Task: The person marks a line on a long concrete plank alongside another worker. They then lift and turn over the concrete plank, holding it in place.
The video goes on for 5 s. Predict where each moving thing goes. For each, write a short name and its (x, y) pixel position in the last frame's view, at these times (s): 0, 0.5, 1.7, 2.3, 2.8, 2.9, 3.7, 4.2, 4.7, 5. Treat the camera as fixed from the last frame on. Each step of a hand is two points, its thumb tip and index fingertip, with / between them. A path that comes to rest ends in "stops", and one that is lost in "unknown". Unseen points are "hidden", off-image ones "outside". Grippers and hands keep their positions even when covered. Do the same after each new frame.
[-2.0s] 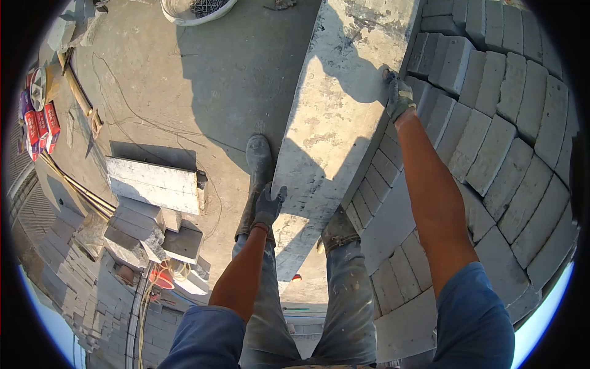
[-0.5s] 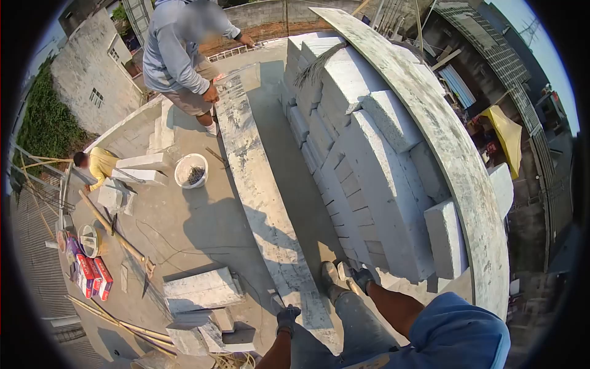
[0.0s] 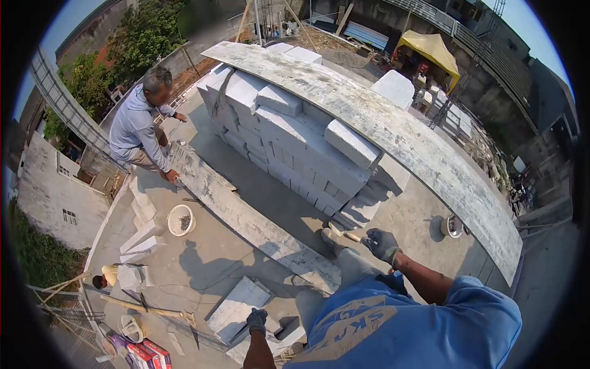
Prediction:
longer smooth grey plank: (392, 129) (393, 127) (439, 135) (430, 146) (414, 160) (415, 165) (425, 182) (433, 195) (441, 217) (440, 258)
left hand: (264, 311)/(265, 313) (290, 325)/(296, 324) (391, 210)/(389, 204) (409, 168)/(408, 162) (407, 175)/(405, 168) (406, 174)/(406, 169) (427, 174)/(425, 171) (422, 204)/(428, 197) (441, 241)/(452, 224) (442, 266)/(459, 262)
right hand: (365, 241)/(370, 234) (447, 218)/(459, 184) (505, 185)/(502, 171) (518, 218)/(511, 207) (495, 223)/(491, 226) (498, 218)/(493, 225) (505, 217)/(506, 211) (521, 255)/(527, 243) (523, 303)/(533, 290) (512, 323)/(520, 315)

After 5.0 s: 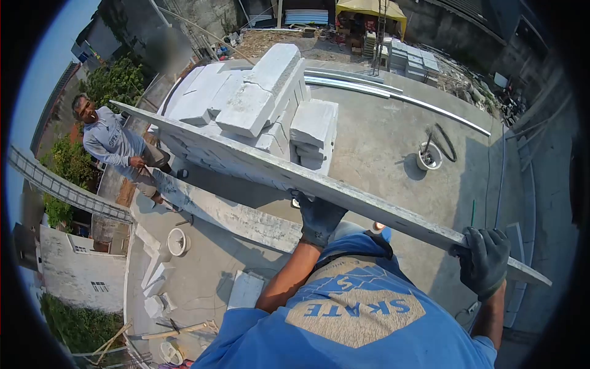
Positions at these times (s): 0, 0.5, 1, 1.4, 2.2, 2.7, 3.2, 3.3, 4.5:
mottled white-grey plank: (226, 214) (226, 214) (226, 214) (226, 214) (226, 214) (226, 214) (226, 214) (329, 246) (370, 247)
longer smooth grey plank: (318, 184) (349, 236) (324, 216) (343, 198) (366, 225) (370, 237) (380, 239) (380, 239) (389, 237)
left hand: (297, 190)/(325, 180) (365, 237)/(367, 226) (381, 230)/(390, 221) (384, 229)/(392, 221) (413, 294)/(415, 289) (416, 283)/(419, 280) (392, 270)/(388, 274) (385, 274)/(380, 277) (385, 268)/(382, 265)
right hand: (462, 248)/(472, 231) (437, 266)/(442, 256) (431, 247)/(435, 242) (440, 217)/(442, 213) (436, 235)/(437, 231) (424, 246)/(425, 243) (420, 245)/(421, 243) stops

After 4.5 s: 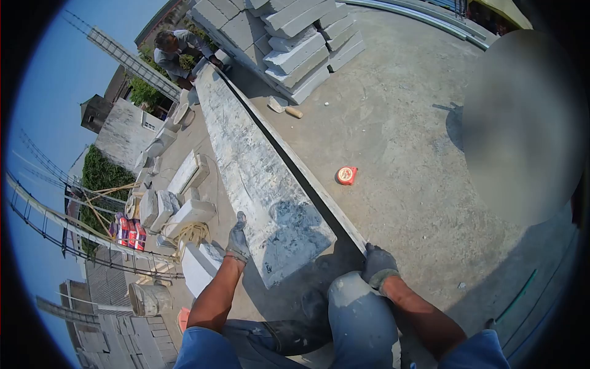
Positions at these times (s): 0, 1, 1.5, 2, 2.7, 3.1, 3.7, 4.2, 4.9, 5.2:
mottled white-grey plank: (242, 152) (276, 159) (261, 156) (257, 154) (249, 150) (242, 149) (231, 143) (235, 148) (230, 147) (237, 149)
longer smooth grey plank: (295, 166) (367, 245) (364, 256) (372, 259) (374, 261) stops
left hand: (244, 215)/(257, 213) (287, 216)/(297, 214) (280, 213)/(288, 216) (275, 215)/(281, 224) (278, 222)/(283, 219) (278, 226)/(283, 219) (276, 220)/(283, 220) (275, 221)/(279, 220) (263, 226)/(264, 221) (260, 228)/(263, 224)
right hand: (367, 265)/(371, 251) (363, 268)/(367, 256) (362, 270)/(369, 262) (368, 266)/(375, 255) (355, 262)/(368, 260) (354, 264)/(369, 260) (358, 265)/(373, 256) stops

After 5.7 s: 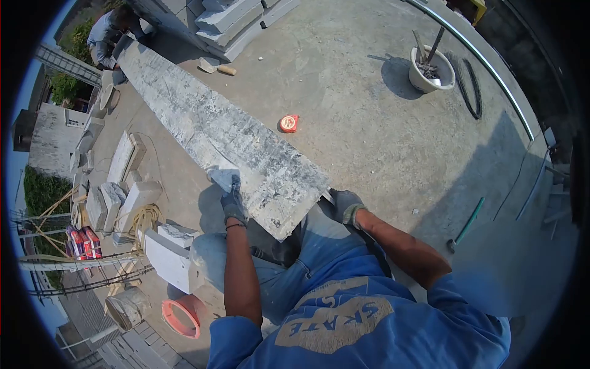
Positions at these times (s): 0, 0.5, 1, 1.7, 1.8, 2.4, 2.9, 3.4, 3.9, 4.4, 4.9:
mottled white-grey plank: (205, 125) (208, 122) (197, 119) (224, 128) (222, 129) (217, 125) (209, 114) (208, 117) (216, 107) (208, 119) (197, 121)
longer smooth grey plank: (325, 198) (328, 198) (328, 199) (349, 217) stops
left hand: (231, 182)/(235, 180) (237, 183)/(236, 185) (236, 182)/(234, 183) (239, 172)/(248, 177) (237, 174)/(245, 179) (242, 177)/(247, 183) (239, 181)/(247, 185) (235, 184)/(245, 191) (242, 176)/(251, 182) (233, 188)/(241, 196) (237, 192)/(239, 187)
right hand: (324, 202)/(334, 194) (325, 204)/(333, 196) (327, 203)/(336, 197) (379, 154)/(388, 138) (380, 153)/(388, 138) (381, 149)/(388, 135) (379, 149)/(388, 133) (380, 151)/(390, 135) (382, 149)/(391, 135) (381, 151)/(390, 135) (344, 149)/(344, 152)

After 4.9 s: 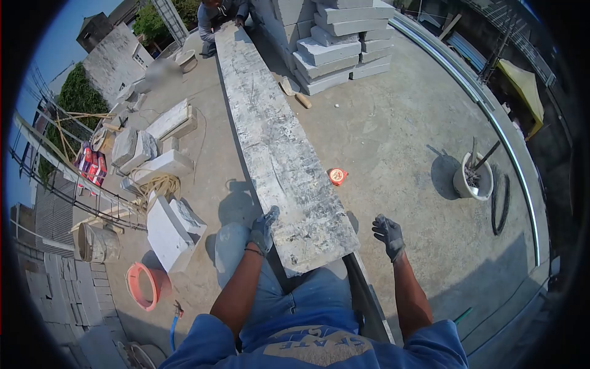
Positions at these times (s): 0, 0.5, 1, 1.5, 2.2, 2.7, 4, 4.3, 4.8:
mottled white-grey plank: (269, 134) (244, 133) (250, 136) (265, 146) (257, 139) (271, 148) (254, 135) stops
left hand: (273, 213)/(275, 209) (269, 227)/(277, 220) (277, 225)/(280, 221) (276, 222)/(283, 223) (277, 224)/(278, 221) (280, 225)/(286, 224) (277, 225)/(279, 222) stops
right hand: (380, 220)/(377, 223) (330, 215)/(336, 220) (324, 212)/(329, 222) (330, 212)/(342, 213) (325, 208)/(337, 216) (326, 208)/(337, 213) (324, 206)/(334, 217) stops

